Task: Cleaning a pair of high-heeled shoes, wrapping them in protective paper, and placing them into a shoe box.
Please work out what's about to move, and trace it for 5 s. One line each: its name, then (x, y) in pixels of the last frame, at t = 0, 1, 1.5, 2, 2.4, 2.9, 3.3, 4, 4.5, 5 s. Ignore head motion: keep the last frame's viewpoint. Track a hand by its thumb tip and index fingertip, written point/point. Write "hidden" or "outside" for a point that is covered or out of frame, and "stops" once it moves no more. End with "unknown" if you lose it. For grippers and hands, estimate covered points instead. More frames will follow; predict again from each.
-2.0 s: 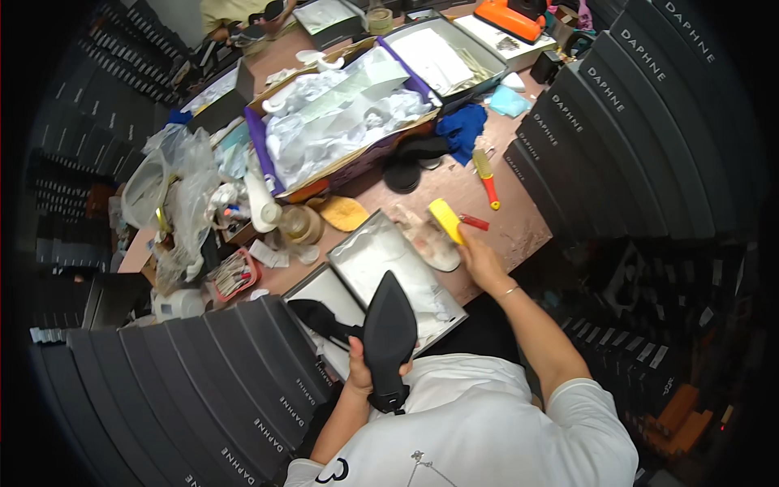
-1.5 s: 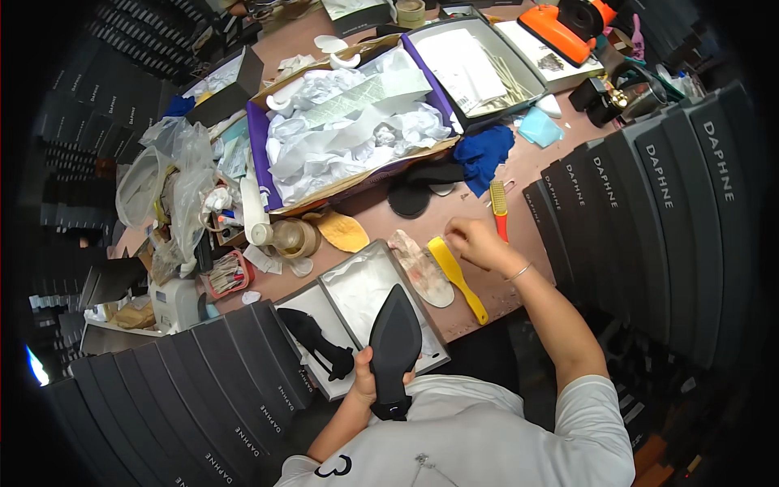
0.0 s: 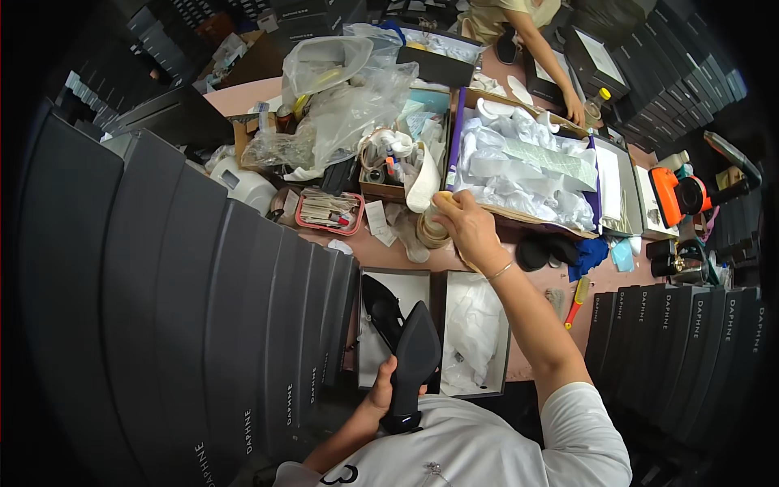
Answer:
black high-heeled shoe: (413, 364) (414, 374) (447, 384) (443, 392) (439, 390) (434, 373) (437, 372) (441, 372) (449, 363) (453, 370)
yellow insole-shaped cleaning pad: (447, 202) (465, 269) (493, 354) (509, 363) (503, 387) (546, 353) (459, 400) (566, 304) (563, 320) (563, 320)
left hand: (387, 355)/(427, 359) (383, 350)/(432, 364) (432, 358)/(461, 377) (429, 367)/(458, 379) (420, 365)/(454, 374) (419, 344)/(455, 370) (421, 335)/(455, 360) (422, 337)/(462, 365) (431, 333)/(464, 357) (434, 338)/(469, 363)
right hand: (439, 221)/(436, 198) (461, 230)/(465, 220) (474, 363)/(481, 360) (479, 366)/(490, 364) (466, 396)/(480, 395) (520, 327)/(522, 322) (454, 381)/(454, 375) (543, 297)/(547, 290) (557, 260)/(567, 247) (530, 269)/(533, 257)

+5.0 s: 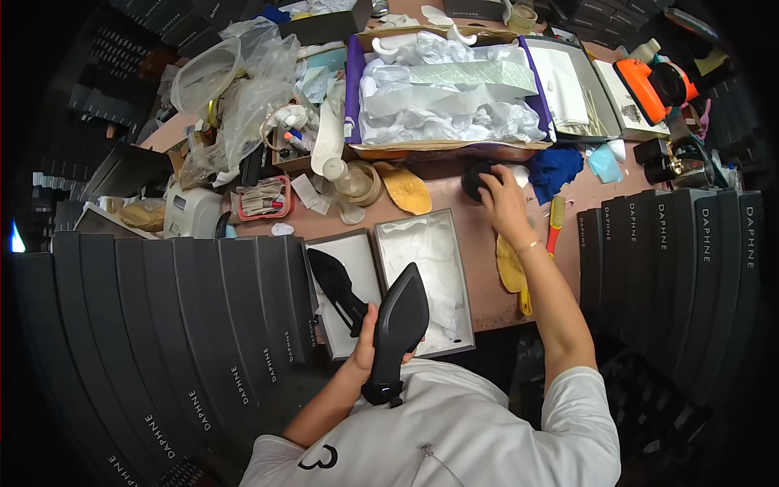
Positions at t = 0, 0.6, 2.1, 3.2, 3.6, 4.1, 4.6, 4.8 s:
black high-heeled shoe: (397, 331) (403, 346) (377, 332) (374, 287) (435, 269) (477, 258) (426, 296) (423, 296)
black oblong sponge: (489, 179) (458, 261) (404, 359) (451, 337) (505, 248) (488, 243) (473, 239) (473, 239)
left hand: (366, 301)/(419, 321) (366, 313)/(416, 338) (352, 297)/(395, 306) (333, 240)/(376, 248) (433, 218)/(421, 219) (435, 271)/(426, 251) (393, 315)/(408, 305) (393, 327)/(408, 314)
right hand: (476, 201)/(476, 186) (430, 329)/(417, 316) (416, 380)/(401, 370) (457, 355)/(452, 332) (507, 265)/(519, 240) (480, 320)/(492, 286) (445, 336)/(448, 308) (440, 337)/(448, 309)

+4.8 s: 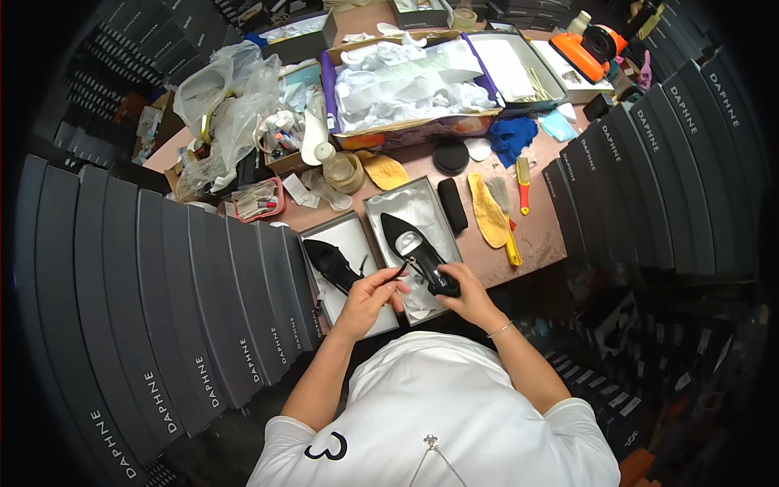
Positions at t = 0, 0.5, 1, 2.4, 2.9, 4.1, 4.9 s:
black high-heeled shoe: (417, 254) (423, 260) (421, 259) (419, 254) (416, 251) (494, 210) (507, 198)
left hand: (394, 280)/(407, 269) (437, 314)/(439, 307) (444, 305)/(442, 300) (441, 298)/(440, 283) (447, 303)/(448, 276) (407, 279)/(410, 267) (340, 289)/(331, 283)
right hand: (441, 297)/(443, 268) (459, 304)/(465, 282) (455, 302)/(457, 286) (453, 292)/(455, 290) (475, 274)/(475, 274) (520, 267)/(530, 255) (427, 266)/(417, 251)

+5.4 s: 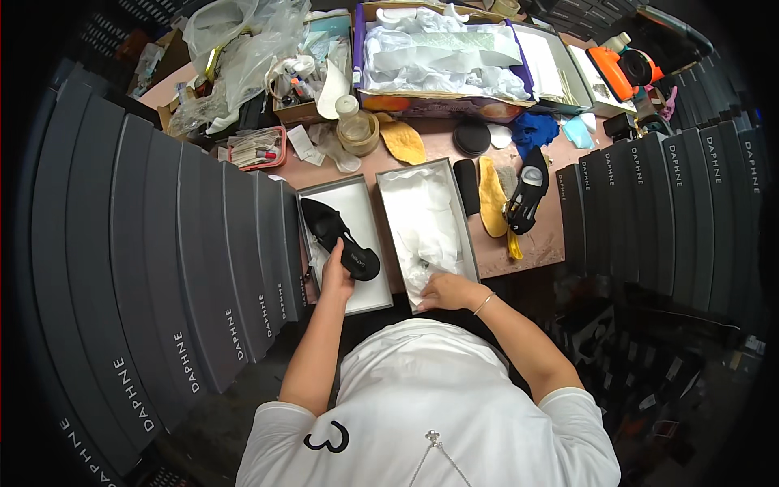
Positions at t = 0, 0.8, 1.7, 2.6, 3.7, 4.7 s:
black high-heeled shoe: (340, 240) (393, 269) (388, 267) (388, 279) (382, 213) (382, 213)
white shoe toe insert: hidden (403, 236) (428, 242) (386, 250) (337, 228) (337, 228)
white wrapping paper sheet: (425, 229) (425, 229) (425, 229) (425, 229) (517, 172) (540, 135)
left hand: (339, 241)/(348, 243) (358, 246)/(401, 255) (379, 240)/(400, 246) (392, 277)/(384, 251) (417, 232)/(420, 211) (437, 282)/(442, 261)
right hand: (420, 305)/(427, 298) (426, 240)/(423, 234) (434, 242)/(439, 234) (396, 250)/(396, 242) (518, 211)/(520, 203) (512, 176)/(520, 150)

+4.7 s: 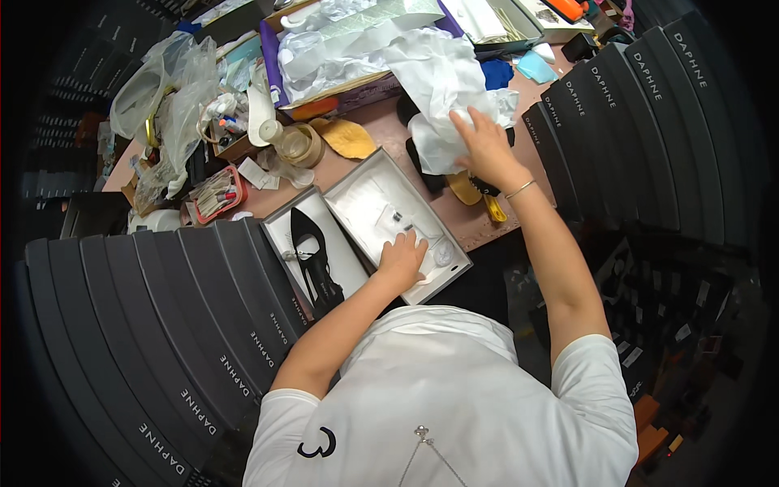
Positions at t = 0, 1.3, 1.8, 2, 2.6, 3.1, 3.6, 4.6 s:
white wrapping paper sheet: (441, 97) (451, 110) stops
white wrapping paper sheet: (383, 219) (401, 224) (339, 153) (344, 226) (360, 225) (363, 228) (387, 247) (400, 245)
white barcode tag: hidden hidden (410, 272) (409, 273) (408, 276) (397, 98) (374, 138) (374, 138)
left hand: (422, 268)/(421, 245) (322, 240)/(319, 230) (222, 228)/(219, 218) (243, 261)/(240, 255) (238, 270)/(234, 262) (253, 277)/(251, 270) (333, 304)/(345, 293) (431, 273)/(434, 247)
right hand: (460, 138)/(458, 109) (466, 190)/(465, 177) (465, 115)/(465, 100) (416, 268)/(403, 237) (413, 277)/(403, 269) (411, 117)/(415, 103) (431, 266)/(430, 263) (440, 292)/(435, 273)

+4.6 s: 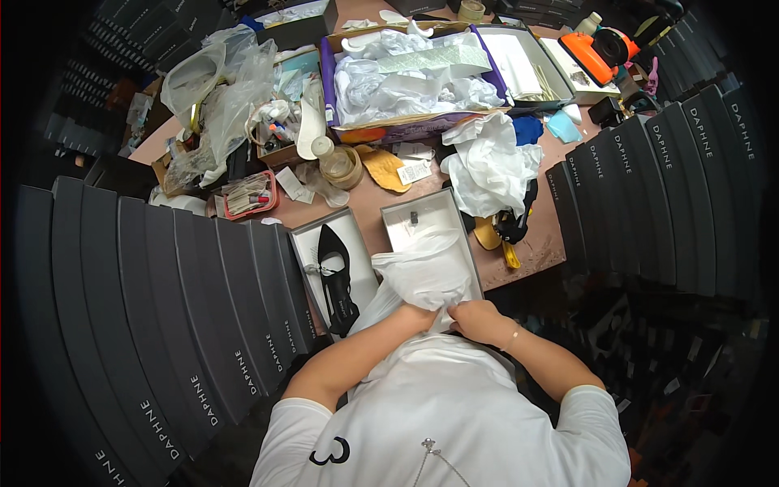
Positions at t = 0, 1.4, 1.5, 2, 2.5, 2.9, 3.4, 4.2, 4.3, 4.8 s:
white wrapping paper sheet: (420, 276) (469, 269) (467, 268) (466, 265) (448, 285) (455, 273) (447, 278) (444, 271) (444, 276) (416, 275)
left hand: (445, 307)/(451, 284) (444, 311)/(442, 287) (447, 312)/(446, 286) (440, 310)/(442, 287) (427, 309)/(429, 298) (427, 311)/(428, 304) (425, 307)/(428, 299) (391, 279)/(371, 244) (387, 288)/(365, 264) (406, 293)/(409, 262)
right hand: (452, 326)/(449, 308) (390, 221)/(389, 215) (389, 221)/(388, 213) (391, 222)/(391, 218) (432, 250)/(430, 244) (389, 226)/(391, 215) (400, 230)/(399, 224) (417, 282)/(411, 257) (416, 283)/(414, 254) (405, 286)/(410, 250)

